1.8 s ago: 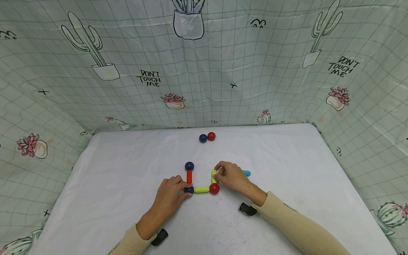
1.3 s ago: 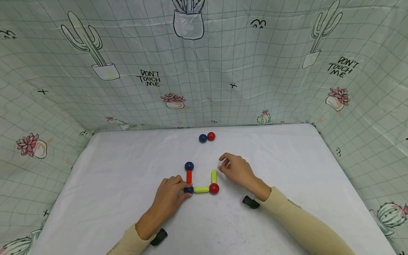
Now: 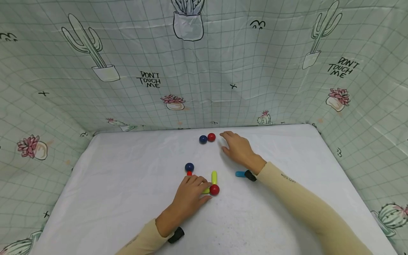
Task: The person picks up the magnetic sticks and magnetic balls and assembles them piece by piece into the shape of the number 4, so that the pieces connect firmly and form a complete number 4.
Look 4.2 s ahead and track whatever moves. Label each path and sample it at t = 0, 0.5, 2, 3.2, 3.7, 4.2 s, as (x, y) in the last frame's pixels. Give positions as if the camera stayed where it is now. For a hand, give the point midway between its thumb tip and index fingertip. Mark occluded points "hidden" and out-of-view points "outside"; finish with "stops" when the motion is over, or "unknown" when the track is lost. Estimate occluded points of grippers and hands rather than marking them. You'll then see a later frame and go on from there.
red magnetic ball: (212, 137) (212, 137) (213, 140) (214, 157) (215, 161) (213, 164)
right hand: (223, 141) (219, 137) (214, 139) (216, 157) (215, 161) (215, 163)

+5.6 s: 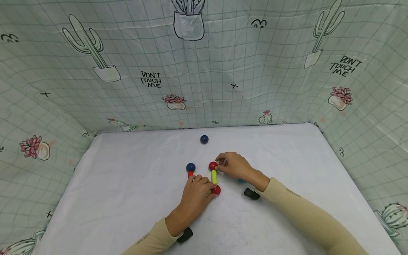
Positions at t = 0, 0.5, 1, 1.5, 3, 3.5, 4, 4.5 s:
light blue magnetic stick: (241, 181) (241, 181) (246, 179) (244, 181) (219, 204) stops
right hand: (218, 164) (236, 168) (243, 180) (242, 180) (220, 201) (220, 201) (220, 199) (227, 175)

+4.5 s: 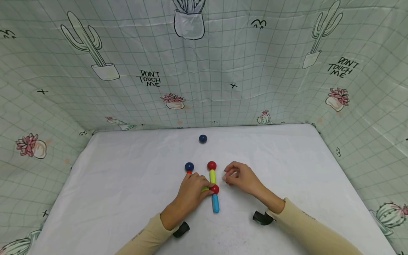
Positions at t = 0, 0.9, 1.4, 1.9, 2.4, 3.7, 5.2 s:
dark blue magnetic ball: (203, 139) (203, 139) (203, 139) (202, 138) (203, 140) (224, 165) (223, 220)
right hand: (225, 174) (213, 143) (207, 138) (203, 136) (203, 139) (225, 165) (223, 219)

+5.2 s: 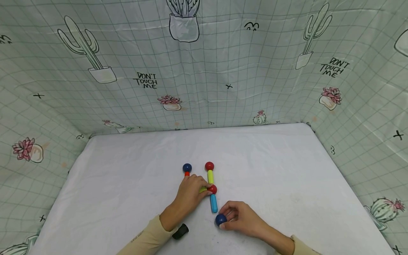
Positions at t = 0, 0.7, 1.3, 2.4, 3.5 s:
right hand: (221, 218) (219, 216) (218, 216) (217, 217) (236, 190)

